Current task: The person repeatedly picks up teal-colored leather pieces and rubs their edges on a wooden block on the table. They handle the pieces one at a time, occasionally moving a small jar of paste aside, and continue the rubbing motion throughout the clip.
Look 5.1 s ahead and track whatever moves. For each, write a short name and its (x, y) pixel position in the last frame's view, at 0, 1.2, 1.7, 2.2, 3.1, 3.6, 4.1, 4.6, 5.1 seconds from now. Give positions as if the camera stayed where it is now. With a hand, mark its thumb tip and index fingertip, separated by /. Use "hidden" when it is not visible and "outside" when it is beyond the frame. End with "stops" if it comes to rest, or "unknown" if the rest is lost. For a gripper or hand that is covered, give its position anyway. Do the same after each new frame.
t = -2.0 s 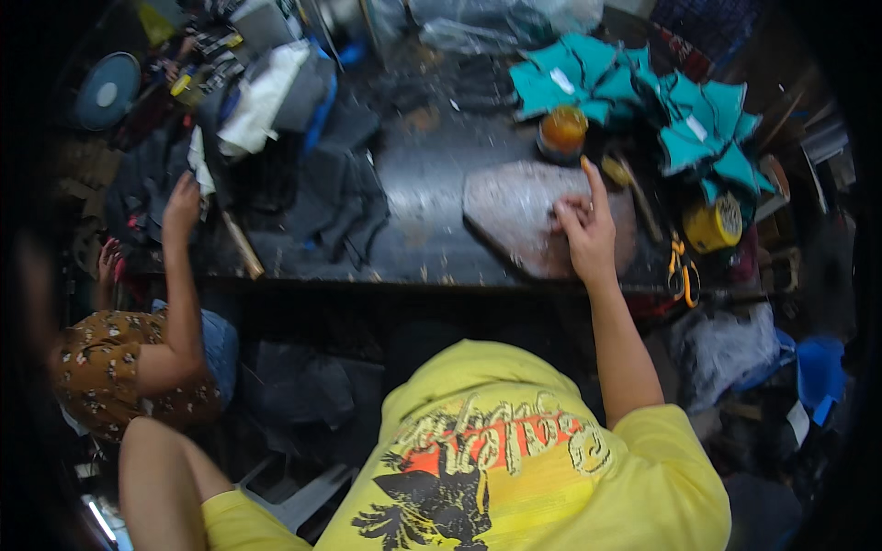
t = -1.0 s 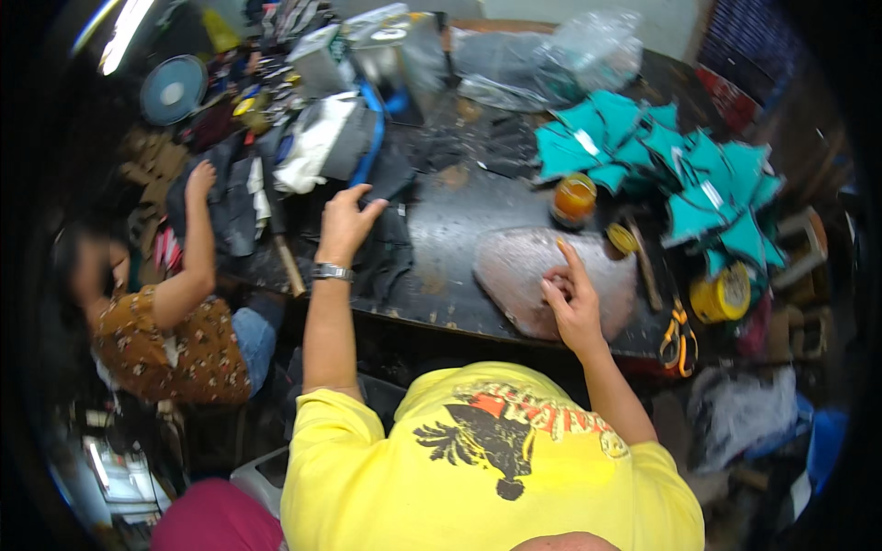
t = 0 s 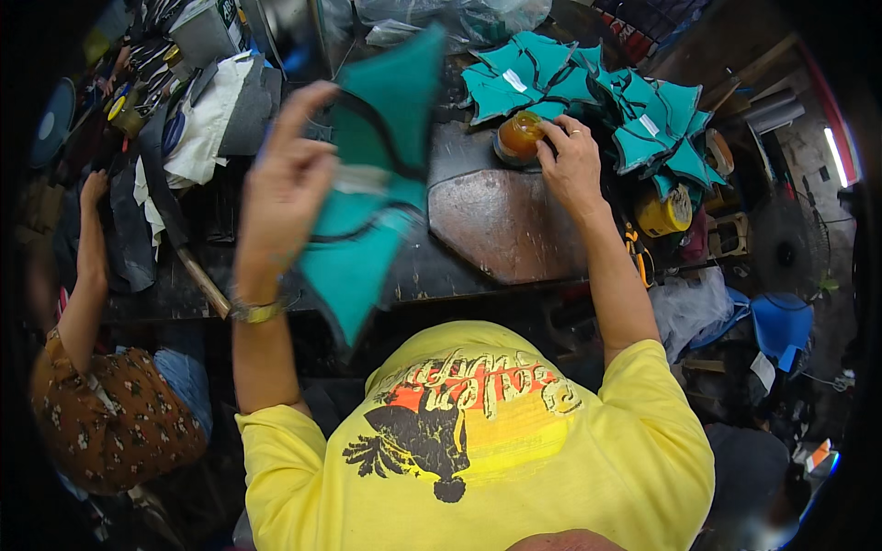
teal and black leather piece: (369, 186) (455, 269) (455, 269) (457, 268) (447, 166) (457, 161) (459, 155) stops
left hand: (327, 165)/(328, 103) (449, 251)/(455, 223) (449, 249)/(456, 220) (451, 249)/(456, 220) (448, 201)/(445, 178) (461, 198)/(448, 158) (461, 207)/(450, 152) stops
right hand: (540, 142)/(542, 121) (532, 223)/(506, 212) (532, 202)/(513, 177) (538, 227)/(503, 210) (569, 147)/(549, 123) (557, 125)/(536, 111) (565, 127)/(546, 89) (553, 134)/(534, 127) (559, 175)/(541, 148)

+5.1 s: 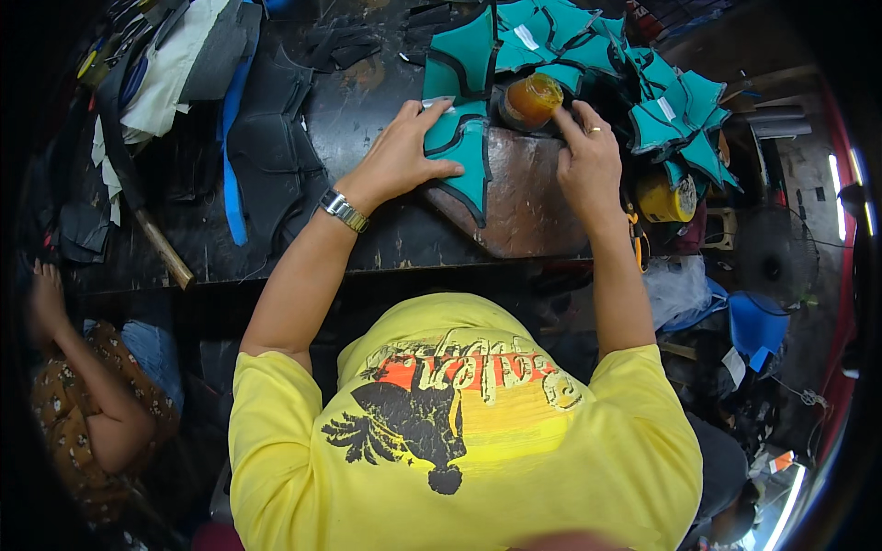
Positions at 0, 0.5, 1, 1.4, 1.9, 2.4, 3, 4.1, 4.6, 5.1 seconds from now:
teal and black leather piece: (456, 107) (455, 106) (454, 106) (452, 103) (447, 88) (522, 145) (652, 94) (638, 64) stops
teal and black leather piece: (269, 143) (269, 143) (269, 143) (269, 143) (269, 143) (269, 143) (269, 143) (269, 143) (264, 153) (346, 204)
left hand: (456, 170)/(449, 99) (457, 167)/(448, 97) (456, 165)/(448, 96) (455, 161)/(445, 94) (446, 141)/(436, 77) (493, 194)/(511, 147) (475, 159)/(485, 132) (287, 130)/(258, 102) (273, 113)/(239, 93) (303, 155)/(367, 122)
right hand: (568, 145)/(552, 113) (491, 208)/(483, 180) (498, 245)/(487, 217) (517, 201)/(526, 156) (543, 208)/(570, 164) (545, 141)/(604, 94) (670, 58)/(713, 64) (565, 136)/(561, 95) (535, 187)/(526, 150) (533, 184)/(567, 138)

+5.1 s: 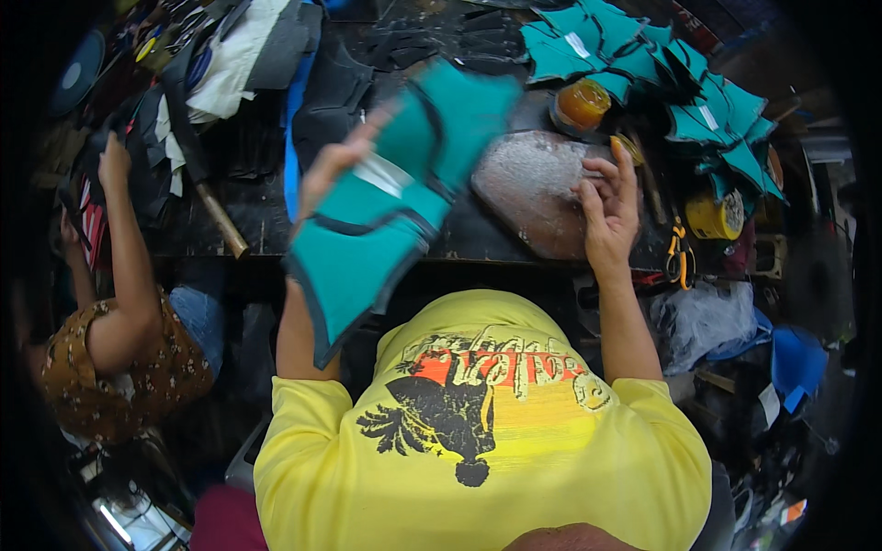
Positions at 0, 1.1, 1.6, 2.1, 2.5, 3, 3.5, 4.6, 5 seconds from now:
teal and black leather piece: (393, 186) (472, 245) (472, 244) (490, 115) (502, 106) (500, 104) (499, 102) (706, 98) (706, 98)
left hand: (359, 143)/(420, 118) (451, 225)/(490, 199) (450, 227)/(487, 204) (491, 151)/(490, 82) (503, 135)/(499, 70) (504, 135)/(499, 73) (502, 133)/(497, 72) (383, 149)/(382, 117) (327, 113)/(319, 89)
right hand: (580, 188)/(614, 144) (538, 198)/(542, 163) (548, 217)/(544, 200) (616, 118)/(604, 91) (608, 144)/(597, 126) (534, 203)/(530, 175) (540, 242)/(536, 213) (739, 69)/(751, 35) (621, 113)/(599, 94)

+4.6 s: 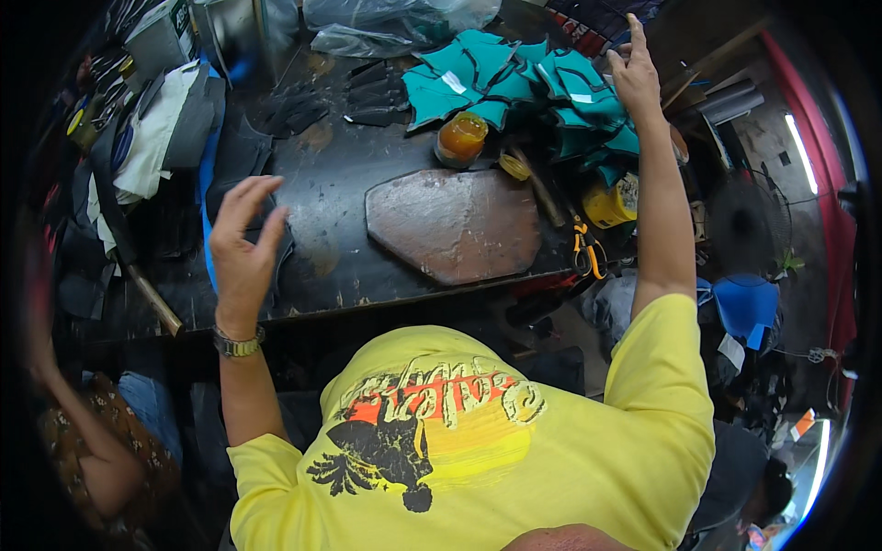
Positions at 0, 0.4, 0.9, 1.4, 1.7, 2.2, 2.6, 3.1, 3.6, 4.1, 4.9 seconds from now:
teal and black leather piece: (248, 172) (248, 172) (248, 172) (238, 202) (214, 196) (389, 276) (387, 276) (387, 277) (388, 272) (381, 169) (390, 158)
left hand: (287, 208)/(282, 178) (236, 181)/(226, 159) (238, 162)/(204, 135) (263, 169)/(221, 147) (197, 190)/(186, 143) (368, 260)/(395, 217) (364, 260)/(394, 219) (366, 261)/(397, 218) (366, 256)/(394, 218) (395, 204)/(383, 149) (393, 193)/(387, 135)
right hand: (613, 57)/(622, 21) (502, 130)/(479, 118) (515, 136)/(499, 114) (482, 201)/(464, 171) (479, 204)/(482, 167) (457, 209)/(451, 184) (425, 205)/(423, 173) (434, 230)/(424, 195) (451, 207)/(448, 193) (496, 128)/(483, 114) (455, 260)/(440, 233)

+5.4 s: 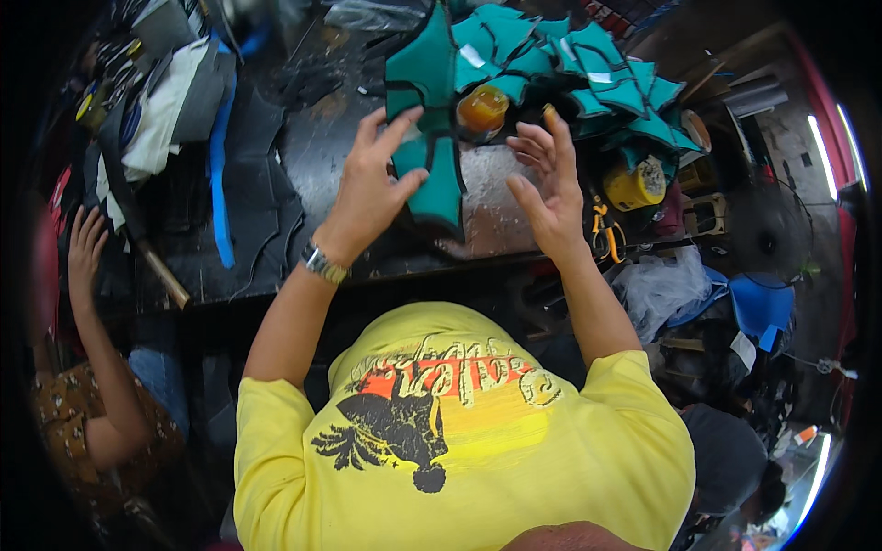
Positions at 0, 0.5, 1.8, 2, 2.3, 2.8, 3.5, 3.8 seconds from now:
teal and black leather piece: (425, 127) (592, 61) (608, 73) stops
teal and black leather piece: (258, 182) (258, 182) (258, 182) (252, 178) (217, 170) (392, 254) stops
left hand: (420, 175)/(421, 111) (432, 213)/(442, 161) (289, 145)/(249, 115) (283, 141)/(251, 120) (217, 127)/(208, 123) (390, 226)/(409, 195) (390, 231)/(407, 197) (396, 245)/(410, 197)
right hand: (502, 184)/(537, 118) (617, 59)/(648, 23) (528, 133)/(512, 104) (526, 156)/(504, 129) (502, 182)/(480, 151) (476, 182)/(470, 157) (457, 200)/(451, 171) (460, 218)/(450, 193)

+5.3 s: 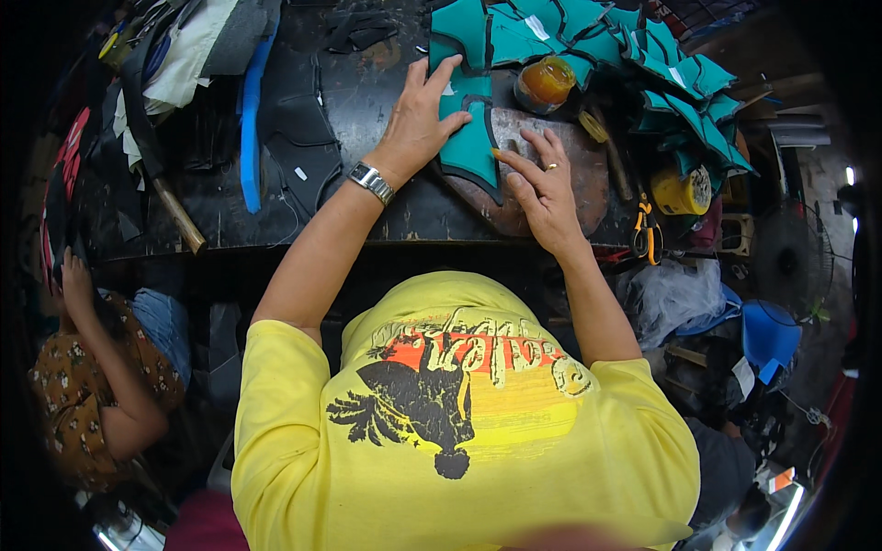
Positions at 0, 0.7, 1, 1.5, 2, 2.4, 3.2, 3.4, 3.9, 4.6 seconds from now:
teal and black leather piece: (462, 87) (460, 89) (460, 78) (621, 101) (683, 83) stops
teal and black leather piece: (296, 124) (296, 124) (296, 124) (296, 124) (296, 124) (296, 124) (307, 127) (308, 128) (251, 103) (428, 227)
left hand: (464, 116)/(458, 57) (464, 115)/(457, 57) (467, 106)/(462, 45) (519, 180)/(541, 124) (436, 188)/(450, 152) (317, 152)/(315, 120) (339, 99)/(304, 75) (331, 98)/(305, 82) (219, 99)/(222, 56) (411, 209)/(452, 184)
right hand: (507, 181)/(500, 157) (501, 233)/(494, 202) (548, 206)/(556, 162) (656, 123)/(694, 69) (728, 67)/(727, 24) (577, 92)/(560, 71) (580, 139)/(569, 110) (554, 164)/(547, 131) (538, 173)/(546, 124) (524, 162)/(517, 134)

